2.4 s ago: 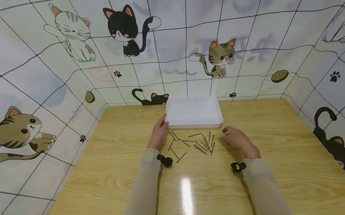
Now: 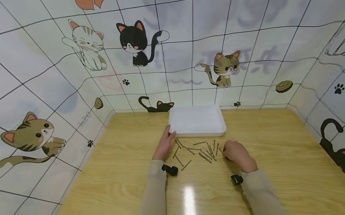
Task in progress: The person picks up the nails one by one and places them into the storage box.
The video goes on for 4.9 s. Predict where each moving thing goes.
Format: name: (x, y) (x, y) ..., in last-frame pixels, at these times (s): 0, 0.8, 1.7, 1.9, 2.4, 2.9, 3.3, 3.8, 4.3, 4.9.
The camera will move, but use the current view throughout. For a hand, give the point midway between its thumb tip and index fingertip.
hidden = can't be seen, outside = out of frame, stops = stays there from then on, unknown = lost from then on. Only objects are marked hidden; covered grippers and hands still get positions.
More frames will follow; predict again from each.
long metal nail: (221, 151) (222, 145) (218, 123) (216, 118) (212, 116) (211, 118) (210, 119) (209, 120) hidden hidden
right hand: (229, 156) (225, 148) (220, 122) (219, 119) (215, 118) (216, 124) (216, 125) (215, 123) stops

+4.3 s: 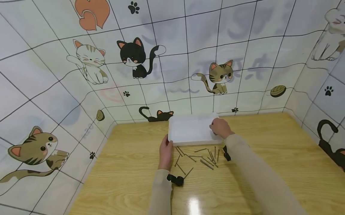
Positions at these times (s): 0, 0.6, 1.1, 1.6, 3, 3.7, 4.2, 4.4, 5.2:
right hand: (214, 128) (215, 126) (220, 134) (222, 141) (219, 155) (221, 155) (222, 156) (223, 157) (223, 160)

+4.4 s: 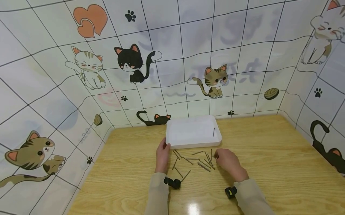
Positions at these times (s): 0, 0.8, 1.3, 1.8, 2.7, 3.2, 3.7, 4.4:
long metal nail: (215, 157) (216, 158) (217, 157) (219, 154) (218, 139) (212, 132) (209, 133) (207, 134)
right hand: (219, 159) (220, 162) (219, 158) (222, 154) (220, 138) (214, 133) (211, 132) (210, 133)

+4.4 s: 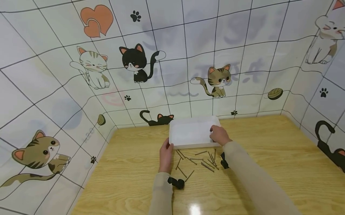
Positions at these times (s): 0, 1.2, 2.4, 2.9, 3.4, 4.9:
right hand: (214, 133) (214, 134) (215, 134) (214, 130) (214, 131) (214, 147)

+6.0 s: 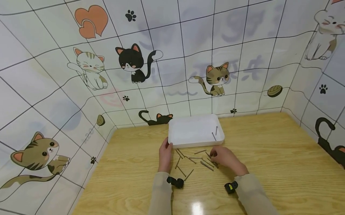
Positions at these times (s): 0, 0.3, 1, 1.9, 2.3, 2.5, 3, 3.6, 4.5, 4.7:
long metal nail: (210, 156) (210, 157) (210, 157) (211, 157) (211, 156) (212, 153) (214, 149) (216, 145) (216, 141) (216, 138)
right hand: (213, 158) (213, 159) (213, 160) (215, 161) (215, 158) (215, 154) (216, 150) (218, 146) (218, 141) (218, 138)

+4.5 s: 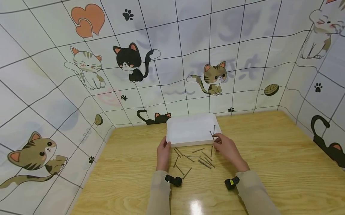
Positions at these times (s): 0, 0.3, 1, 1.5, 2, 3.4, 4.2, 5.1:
long metal nail: (214, 139) (214, 136) (211, 126) (206, 122) (204, 123) hidden hidden (208, 129)
right hand: (215, 140) (215, 137) (212, 126) (208, 123) (207, 123) (210, 127) (210, 126) (209, 124)

